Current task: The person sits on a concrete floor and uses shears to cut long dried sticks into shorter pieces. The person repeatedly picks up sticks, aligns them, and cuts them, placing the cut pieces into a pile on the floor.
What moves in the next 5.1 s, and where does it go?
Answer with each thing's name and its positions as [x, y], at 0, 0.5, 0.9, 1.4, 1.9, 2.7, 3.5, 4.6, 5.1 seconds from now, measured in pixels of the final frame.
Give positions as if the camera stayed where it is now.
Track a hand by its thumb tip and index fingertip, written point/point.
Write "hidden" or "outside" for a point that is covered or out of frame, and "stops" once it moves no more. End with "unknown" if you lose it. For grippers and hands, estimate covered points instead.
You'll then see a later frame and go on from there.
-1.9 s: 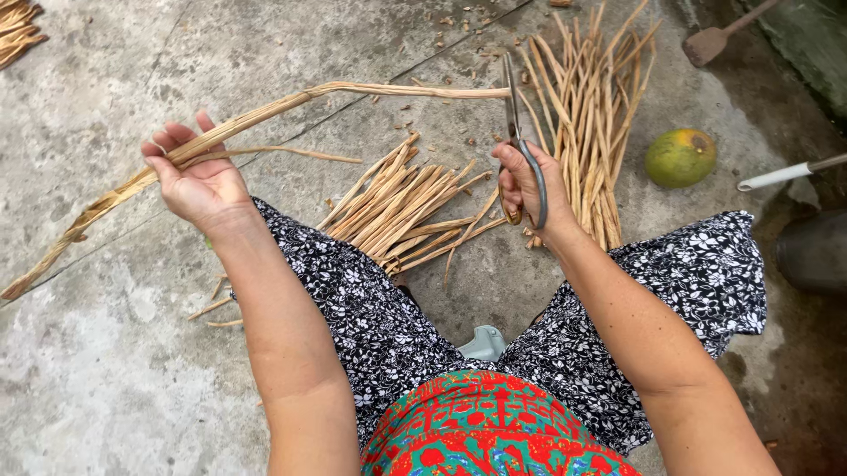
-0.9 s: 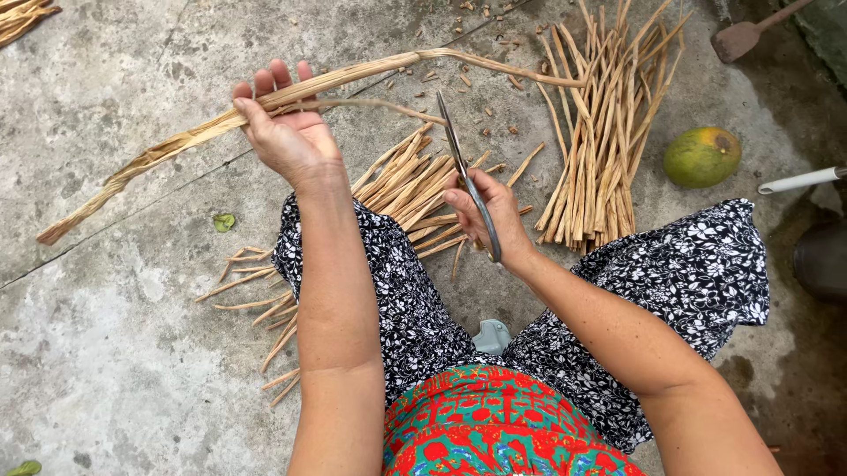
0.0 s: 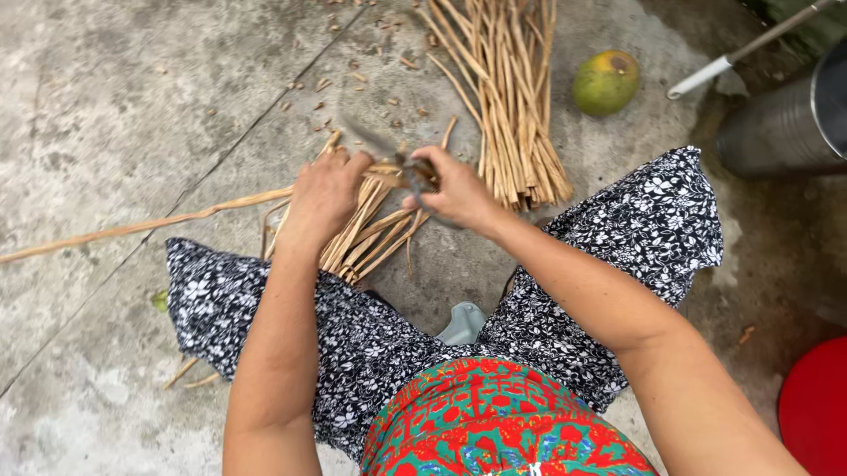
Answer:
metal shears: [404, 163] [427, 170] [535, 114] [529, 140] [555, 131] [587, 110] [586, 69] [582, 57] [535, 67]
pair of bent dried stalks: [232, 205] [263, 151] [528, 76] [532, 110] hidden hidden hidden hidden hidden
bunch of tan and brown dried stalks: hidden hidden hidden hidden hidden [374, 252] [390, 247] [383, 221] [412, 149]
left hand: [354, 177]/[366, 168] [380, 151]/[378, 143] [328, 110]/[328, 103] [319, 157]/[318, 149] [354, 195]/[353, 192] [416, 247]/[416, 239] [411, 226]/[405, 220] [412, 203]/[399, 203] [437, 161]/[437, 150]
right hand: [401, 205]/[410, 170] [424, 188]/[425, 169] [518, 120]/[531, 114] [521, 145]/[545, 136] [566, 86]/[563, 101] [557, 95]/[565, 87] [563, 98]/[569, 79] [558, 89]/[563, 70] [498, 104]/[506, 79]

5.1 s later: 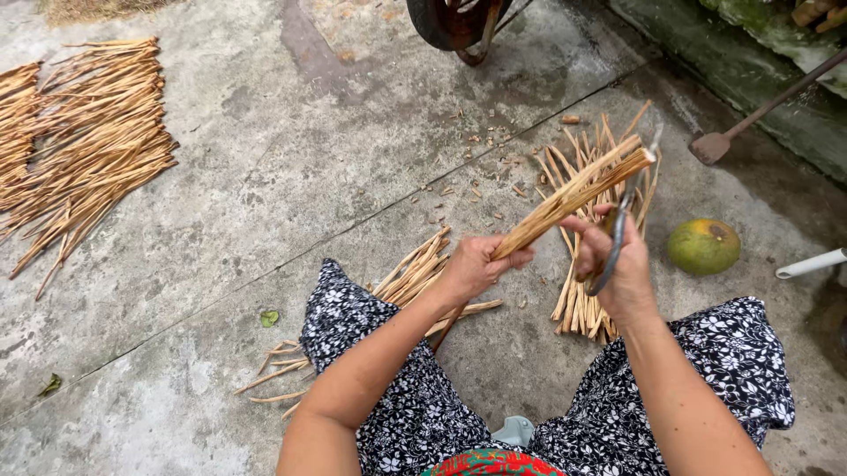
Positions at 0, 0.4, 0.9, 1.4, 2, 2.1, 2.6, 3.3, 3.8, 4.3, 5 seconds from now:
metal shears: [625, 208] [581, 235] [622, 205] [613, 219] [644, 211] [628, 217] [606, 221] [646, 218] [614, 237] [577, 250] [560, 252]
bunch of tan and brown dried stalks: [510, 247] [520, 266] [529, 265] [533, 268] [527, 272] [527, 273] [524, 270] [486, 248] [464, 233] [463, 244] [464, 253]
left hand: [528, 260]/[530, 253] [540, 279]/[540, 273] [544, 282]/[536, 278] [555, 284]/[552, 253] [552, 281]/[555, 246] [552, 284]/[550, 245] [545, 279]/[544, 251] [511, 242]/[519, 238] [486, 224]/[495, 210] [483, 242]/[499, 231] [487, 251]/[501, 250]
right hand: [589, 227]/[599, 212] [552, 240]/[560, 225] [574, 229]/[593, 206] [560, 238]/[584, 207] [601, 221]/[617, 205] [591, 225]/[604, 211] [575, 234]/[591, 208] [606, 228]/[619, 199] [580, 249]/[607, 216] [557, 274]/[577, 237] [540, 283]/[556, 239]

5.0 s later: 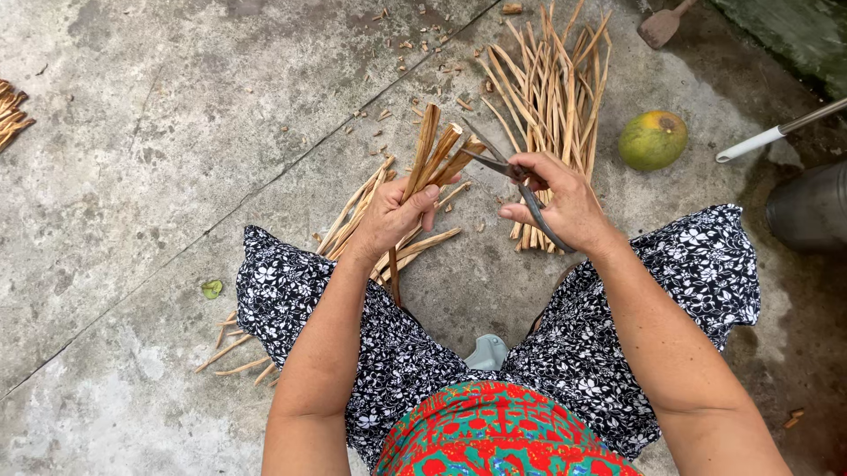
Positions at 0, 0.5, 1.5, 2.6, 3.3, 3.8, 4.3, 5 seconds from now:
metal shears: [517, 176] [516, 176] [523, 170] [514, 174] [546, 166] [545, 157] [530, 138] [621, 111]
bunch of tan and brown dried stalks: [413, 192] [403, 192] [406, 188] [407, 201] [414, 193] [418, 186] [470, 197] [427, 173]
left hand: [438, 188]/[454, 183] [425, 183]/[439, 170] [425, 183]/[429, 175] [439, 194]/[445, 153] [441, 192]/[441, 155] [441, 188]/[438, 164] [493, 209]/[491, 173] [426, 177]/[432, 179]
right hand: [500, 214]/[512, 161] [497, 211]/[510, 170] [505, 207]/[514, 164] [497, 212]/[511, 162] [510, 181]/[524, 149] [513, 162]/[526, 126] [498, 170]/[508, 134] [579, 123]/[598, 96]

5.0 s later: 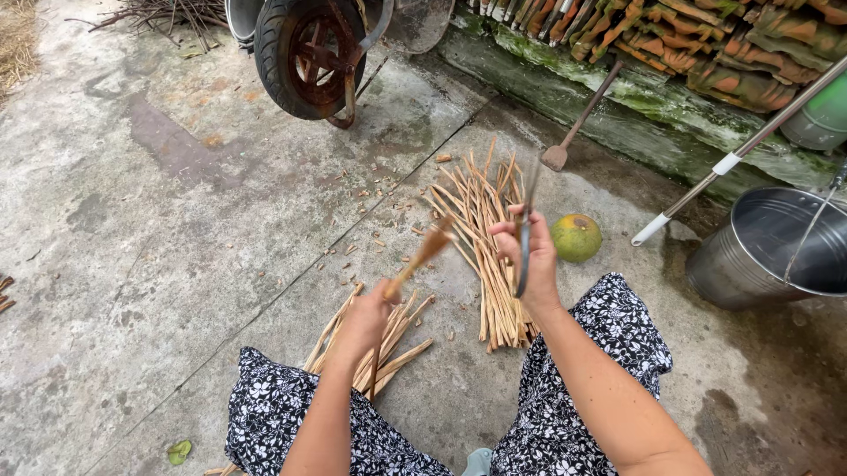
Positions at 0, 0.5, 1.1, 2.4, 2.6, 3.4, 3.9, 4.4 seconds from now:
metal shears: [525, 222] [511, 237] [447, 282] [458, 262] [458, 250] [413, 304] [405, 288] [484, 244]
bunch of tan and brown dried stalks: [389, 292] [234, 295] [231, 304] [232, 308] [232, 309] [235, 311] [274, 290] [189, 290]
left hand: [389, 295]/[394, 296] [218, 285]/[230, 273] [193, 310]/[199, 293] [174, 333]/[180, 315] [175, 332]/[182, 315] [175, 340]/[181, 323] [223, 304]/[232, 290] [222, 289]/[224, 279]
right hand: [497, 235]/[507, 214] [490, 254]/[494, 236] [435, 303]/[436, 283] [446, 268]/[445, 265] [446, 257]/[444, 254] [407, 308]/[406, 315] [401, 294]/[399, 306] [461, 262]/[470, 241]

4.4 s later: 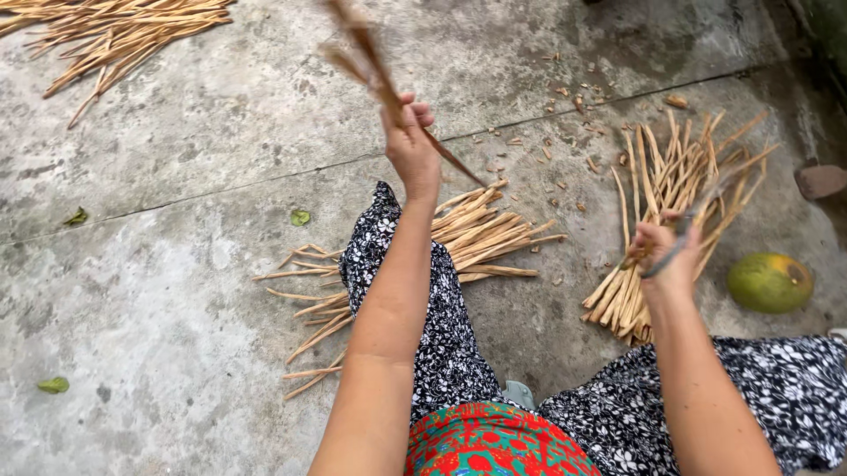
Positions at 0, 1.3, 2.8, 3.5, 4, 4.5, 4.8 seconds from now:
metal shears: [683, 225] [682, 247] [787, 268] [762, 281] [731, 258] [703, 247] [705, 255]
bunch of tan and brown dried stalks: [388, 93] [663, 207] hidden hidden hidden hidden hidden
bunch of thick dried stalks: hidden hidden [445, 251] [446, 253] [460, 208] [505, 169] [544, 186]
left hand: [413, 108]/[419, 99] [535, 189]/[541, 152] [479, 235]/[478, 225] [482, 238]/[477, 229] [494, 176]/[487, 170] [536, 160]/[538, 134] [566, 184]/[574, 171]
right hand: [641, 226]/[666, 212] [653, 240]/[680, 227] [748, 269]/[773, 253] [727, 289]/[741, 272] [700, 266]/[716, 248] [671, 259]/[683, 241] [673, 255]/[685, 236]

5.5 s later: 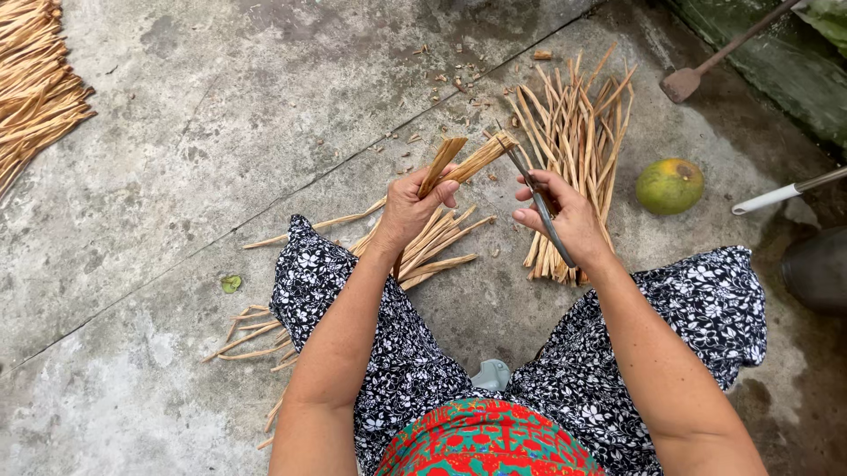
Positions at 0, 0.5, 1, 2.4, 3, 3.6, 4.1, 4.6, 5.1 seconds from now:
metal shears: [532, 189] [526, 184] [525, 184] [518, 191] [531, 190] [549, 167] [622, 145] [628, 146] [599, 160]
bunch of thick dried stalks: [430, 188] [424, 189] [428, 189] [418, 189] [416, 191] [482, 221] [474, 193] [267, 141] [243, 176]
left hand: [454, 185]/[457, 170] [449, 187]/[452, 174] [453, 188]/[456, 178] [454, 196]/[442, 159] [448, 185]/[444, 183] [507, 228]/[499, 219] [480, 202]/[483, 202] [290, 135]/[291, 121] [184, 190]/[183, 173]
right hand: [515, 215]/[524, 180] [510, 216]/[521, 180] [508, 214]/[520, 192] [502, 225]/[517, 191] [509, 210]/[519, 187] [518, 195]/[529, 170] [580, 163]/[594, 148] [604, 158]/[604, 151] [576, 167]/[578, 159]

